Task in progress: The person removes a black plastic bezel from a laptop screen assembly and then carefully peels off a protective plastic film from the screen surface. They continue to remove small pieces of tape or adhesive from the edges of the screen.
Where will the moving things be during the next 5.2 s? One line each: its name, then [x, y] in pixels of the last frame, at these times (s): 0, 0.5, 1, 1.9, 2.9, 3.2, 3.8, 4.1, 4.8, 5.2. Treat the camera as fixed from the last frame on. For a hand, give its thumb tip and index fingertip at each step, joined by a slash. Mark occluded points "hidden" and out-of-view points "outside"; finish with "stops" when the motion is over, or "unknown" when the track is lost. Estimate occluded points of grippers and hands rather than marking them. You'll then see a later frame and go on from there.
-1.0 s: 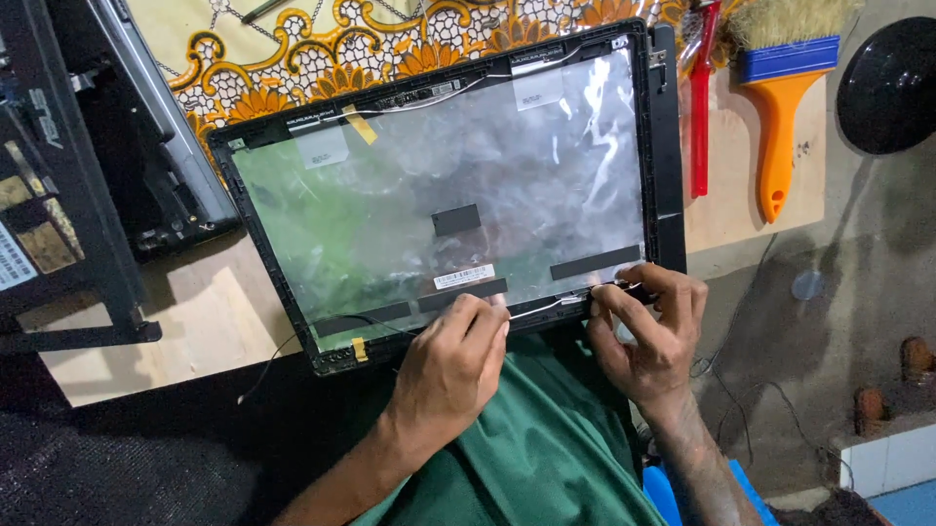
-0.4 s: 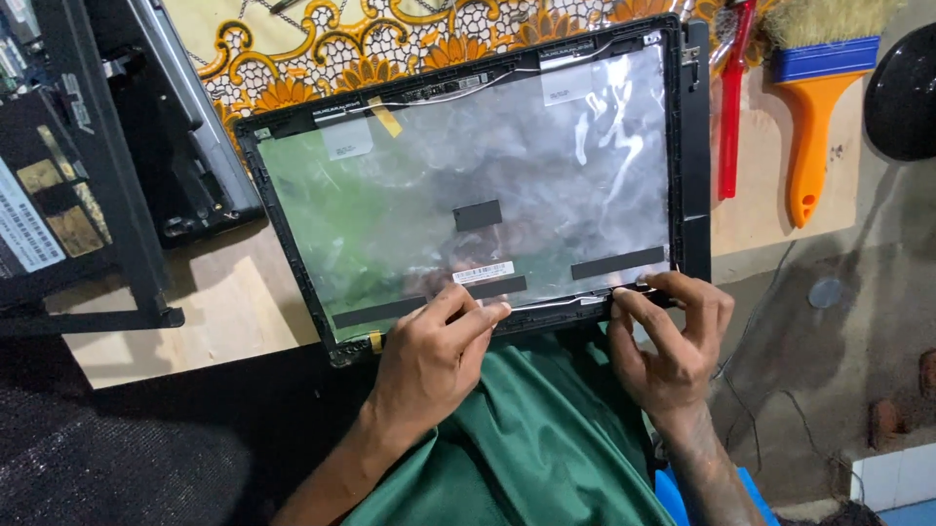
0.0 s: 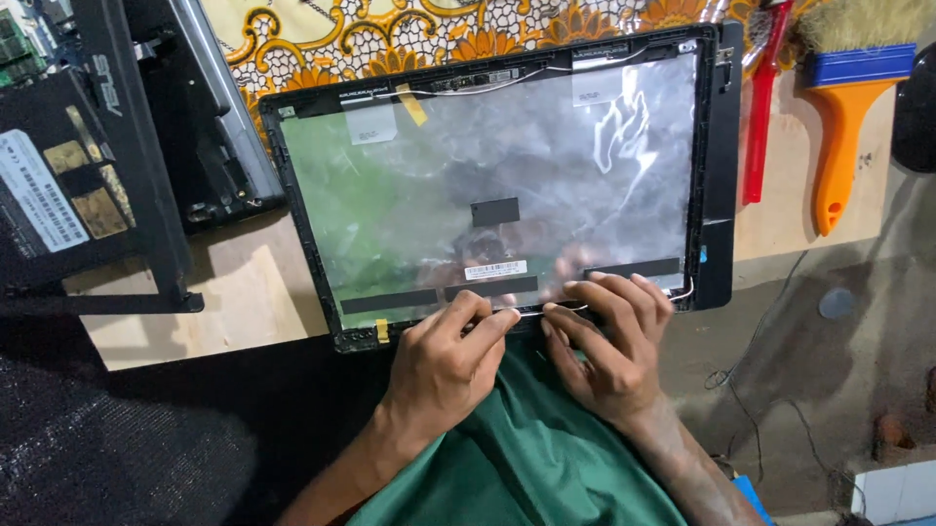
thin white antenna wire: [538, 311] [526, 312] [508, 315] [473, 319] [459, 322] [458, 315] [460, 315] [459, 316] [457, 316] [465, 316]
left hand: [501, 325]/[516, 316] [494, 325]/[507, 324] [466, 331]/[472, 318] [423, 330]/[432, 329] [438, 324]/[433, 325] [436, 321]/[429, 325] [434, 316]/[436, 320] [433, 318]/[427, 338] [428, 315]/[422, 331] [438, 312]/[419, 328]
right hand: [549, 322]/[546, 313] [541, 313]/[540, 303] [543, 318]/[536, 310] [513, 322]/[512, 319] [478, 330]/[471, 329] [478, 331]/[470, 328] [478, 331]/[470, 328] [479, 330]/[473, 330] [480, 340]/[456, 327] [515, 339]/[502, 335]

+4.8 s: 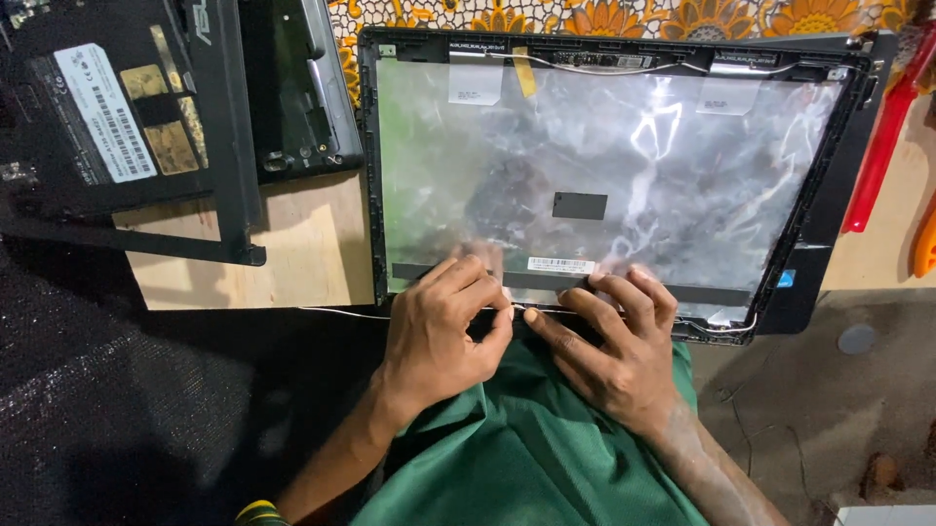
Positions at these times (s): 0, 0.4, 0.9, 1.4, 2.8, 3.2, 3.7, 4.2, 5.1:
foil-lined laptop screen back cover: [588, 186] [589, 184] [587, 185] [586, 185] [588, 181] [583, 183] [573, 185] stops
thin white antenna wire: [532, 308] [543, 310] [547, 311] [547, 310] [484, 296] [473, 298] [459, 306] [444, 303] [453, 301]
left hand: [503, 304]/[496, 319] [512, 301]/[492, 315] [509, 292]/[491, 310] [507, 300]/[491, 313] [429, 292]/[424, 303] [426, 299]/[419, 300] [383, 312]/[379, 316] [358, 303]/[354, 315] [401, 293]/[362, 333]
right hand: [550, 336]/[527, 319] [591, 341]/[577, 335] [592, 324]/[590, 321] [587, 321]/[591, 318] [543, 325]/[522, 309] [514, 331]/[502, 311] [519, 333]/[504, 318] stops

